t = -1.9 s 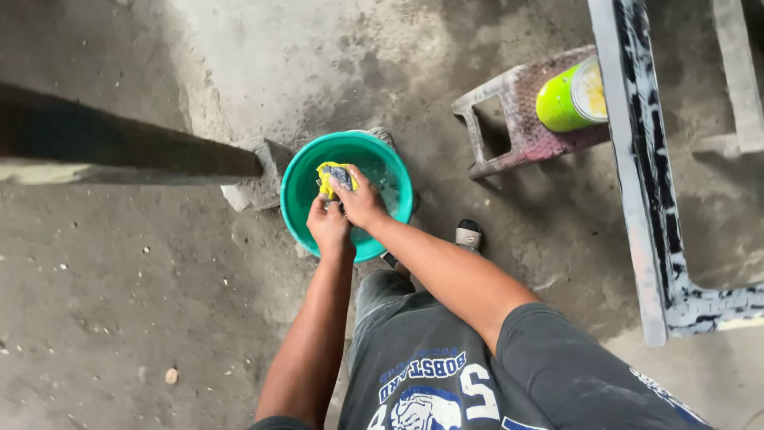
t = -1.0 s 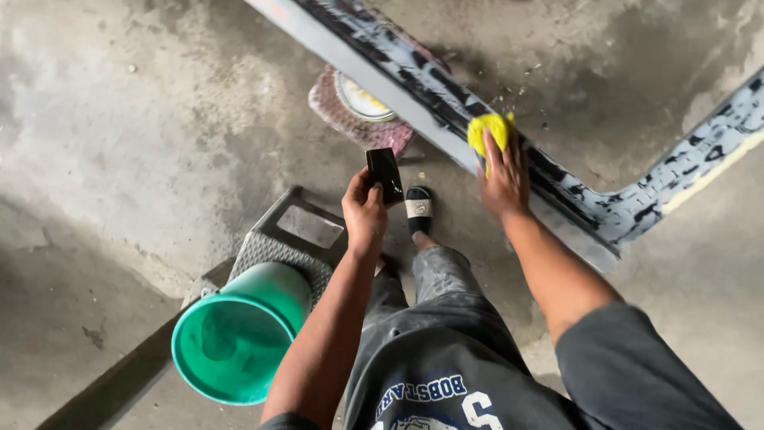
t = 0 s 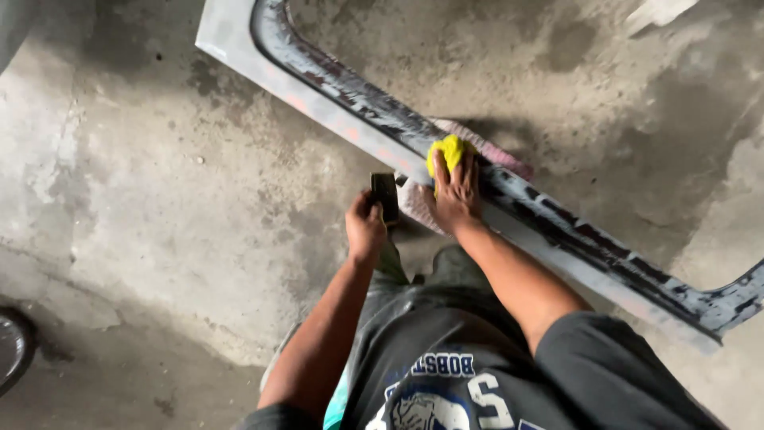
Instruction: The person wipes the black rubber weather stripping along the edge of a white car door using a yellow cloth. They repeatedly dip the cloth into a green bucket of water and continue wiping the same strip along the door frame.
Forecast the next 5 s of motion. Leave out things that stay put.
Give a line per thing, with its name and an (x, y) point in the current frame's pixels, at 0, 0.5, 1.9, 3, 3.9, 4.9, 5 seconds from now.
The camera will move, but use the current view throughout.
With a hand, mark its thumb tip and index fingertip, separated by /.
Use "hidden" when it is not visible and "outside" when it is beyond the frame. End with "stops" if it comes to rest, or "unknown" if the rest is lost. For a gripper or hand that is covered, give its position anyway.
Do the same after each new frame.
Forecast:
yellow and gray cloth: (446, 155) (357, 98) (412, 123) outside (302, 83) (309, 89) (315, 95)
dark gray sanding block: (384, 196) (322, 163) (251, 56) outside (274, 21) (307, 48) (310, 56)
left hand: (377, 205)/(371, 190) (315, 170)/(315, 156) (236, 56)/(248, 50) outside (270, 19)/(282, 13) (276, 36)/(306, 47) (289, 47)/(319, 57)
right hand: (421, 186)/(439, 146) (343, 135)/(346, 93) (383, 130)/(407, 104) outside (273, 64)/(303, 75) (286, 69)/(313, 81) (297, 78)/(323, 95)

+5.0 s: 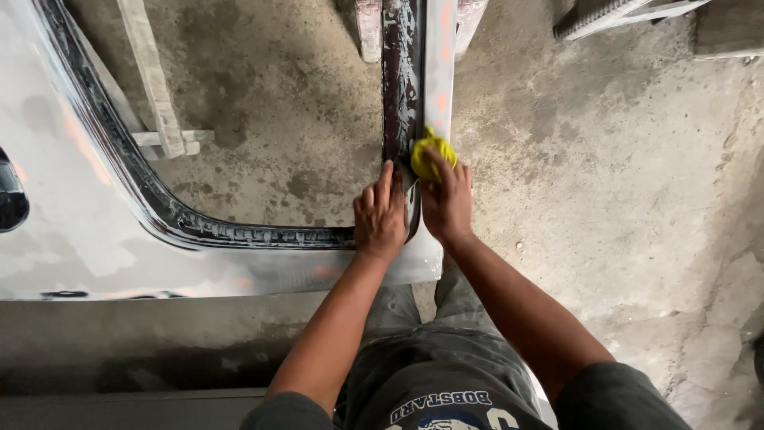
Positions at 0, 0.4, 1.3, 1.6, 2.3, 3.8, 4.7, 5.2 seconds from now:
yellow and gray cloth: (432, 156) (406, 141) (419, 111) (416, 106) (411, 155) (420, 86) (418, 113) (420, 77)
dark gray sanding block: (401, 179) (388, 191) (407, 198) (407, 193) (448, 165) (452, 191) (458, 33) (452, 99)
left hand: (404, 200)/(397, 170) (400, 208)/(393, 187) (406, 136)/(420, 85) (409, 126)/(419, 89) (423, 189)/(417, 150) (427, 119)/(422, 75) (427, 149)/(422, 105) (428, 112)/(424, 67)
right hand: (426, 182)/(428, 149) (397, 184)/(408, 130) (391, 213)/(405, 166) (397, 217)/(407, 168) (444, 165)/(453, 140) (436, 200)/(455, 164) (437, 66)/(464, 38) (444, 108)/(463, 78)

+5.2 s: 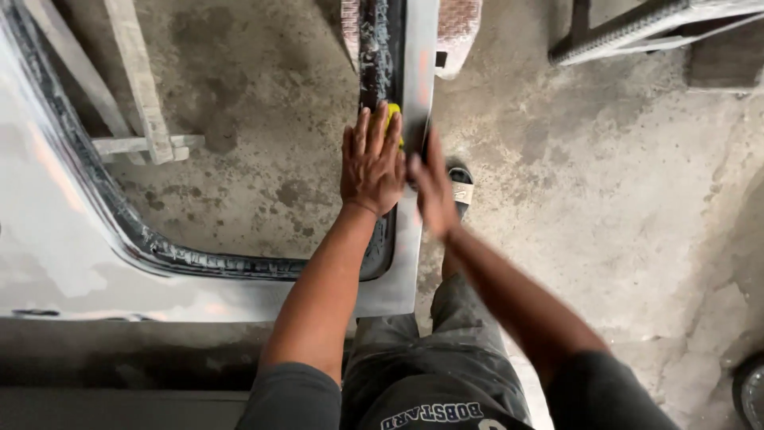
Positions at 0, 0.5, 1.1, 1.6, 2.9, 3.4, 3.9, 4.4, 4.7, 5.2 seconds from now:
yellow and gray cloth: (393, 119) (393, 119) (393, 119) (390, 120) (391, 108) (390, 104) (390, 105) (389, 105) (389, 102) outside
dark gray sanding block: (423, 146) (418, 202) (414, 186) (415, 105) (418, 124) (416, 58) (427, 38) (421, 65) (421, 84) (422, 149)
left hand: (401, 153)/(396, 111) (401, 156)/(395, 111) (401, 155)/(394, 111) (398, 158)/(390, 113) (397, 157)/(391, 115) (400, 158)/(395, 121) (399, 156)/(389, 109) (398, 157)/(392, 110) (401, 154)/(390, 110) (397, 58)/(396, 4)
right hand: (412, 157)/(436, 123) (402, 222)/(426, 180) (399, 215)/(426, 172) (394, 151)/(411, 98) (391, 184)/(410, 130) (383, 117)/(406, 62) (398, 95)/(424, 47) (393, 118)/(416, 61) (394, 143)/(415, 86) (399, 199)/(416, 153)

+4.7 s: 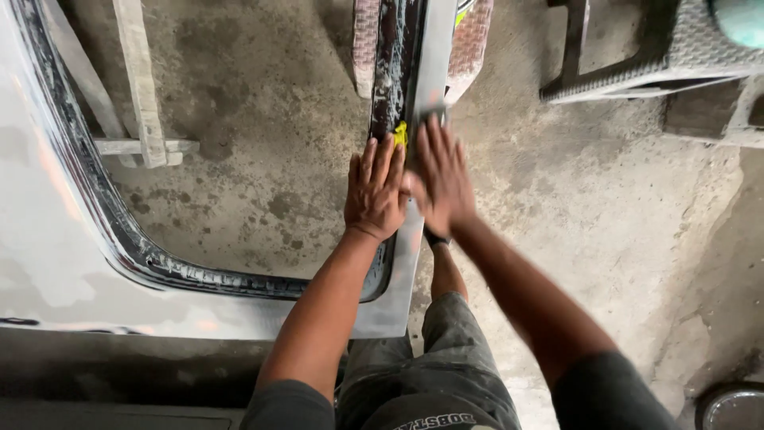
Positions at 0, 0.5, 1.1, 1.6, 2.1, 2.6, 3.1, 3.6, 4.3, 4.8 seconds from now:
yellow and gray cloth: (399, 136) (415, 41) (399, 149) (394, 152) (398, 157) stops
dark gray sanding block: (432, 124) (428, 182) (426, 206) (424, 130) (430, 63) (435, 82) (418, 159) (420, 181) (425, 163) (426, 195)
left hand: (407, 185)/(399, 144) (409, 95)/(412, 47) (403, 197)/(398, 156) stops
right hand: (404, 177)/(425, 124) (403, 228)/(421, 185) (404, 250)/(419, 201) (397, 185)/(414, 132) (394, 119)/(420, 66) (402, 129)/(427, 80) (393, 225)/(411, 163) (400, 236)/(409, 185) (402, 212)/(420, 165) (403, 249)/(421, 203)

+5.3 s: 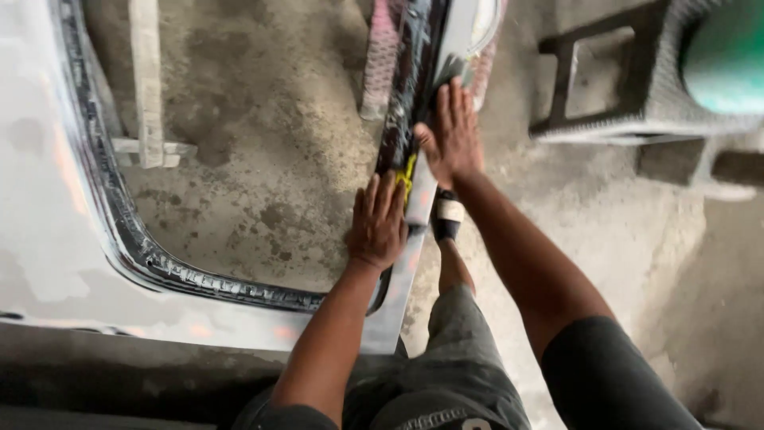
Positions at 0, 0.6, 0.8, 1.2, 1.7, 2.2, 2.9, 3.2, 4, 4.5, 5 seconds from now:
yellow and gray cloth: (406, 179) (418, 99) (432, 13) (432, 46) (430, 25) (428, 22) outside outside outside outside (430, 23)
dark gray sanding block: (451, 76) (451, 81) outside (460, 72) (455, 59) outside (470, 15) outside outside outside (467, 10)
left hand: (403, 220)/(400, 183) (422, 138)/(417, 100) (437, 48)/(436, 0) (431, 80)/(428, 32) (430, 70)/(427, 24) (432, 66)/(428, 25) (439, 17)/outside (435, 29)/outside (434, 35)/outside (435, 35)/outside (425, 68)/(427, 16)
right hand: (417, 127)/(449, 85) (425, 139)/(439, 93) (440, 31)/outside (433, 131)/(449, 90) (440, 120)/(449, 69) (443, 33)/outside (444, 69)/(466, 27) outside (448, 3)/outside outside (436, 71)/(452, 21)

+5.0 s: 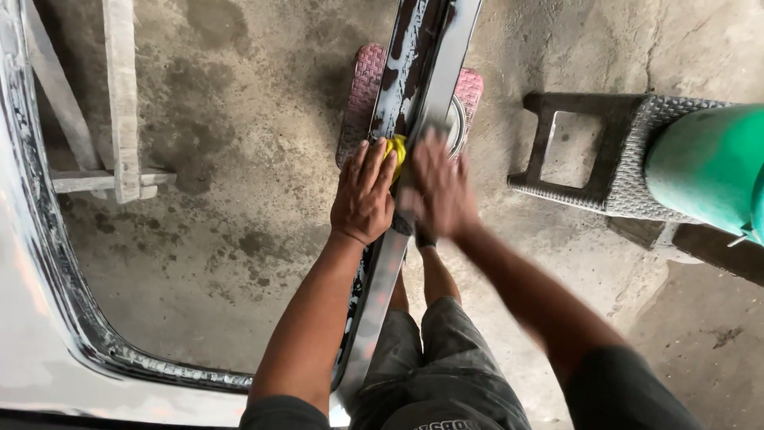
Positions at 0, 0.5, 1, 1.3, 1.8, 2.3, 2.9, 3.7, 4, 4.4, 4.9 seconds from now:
dark gray sanding block: (432, 139) (423, 183) (428, 170) (444, 89) (422, 166) (415, 186) (417, 177) (438, 70) (418, 181) (455, 44) (433, 35)
right hand: (398, 195)/(419, 141) (398, 242)/(416, 188) (399, 217)/(424, 169) (412, 128)/(449, 90) (403, 193)/(432, 151) (394, 218)/(423, 173) (394, 218)/(424, 168) (421, 93)/(461, 52) (397, 216)/(422, 165) (414, 104)/(443, 47) (395, 91)/(414, 37)

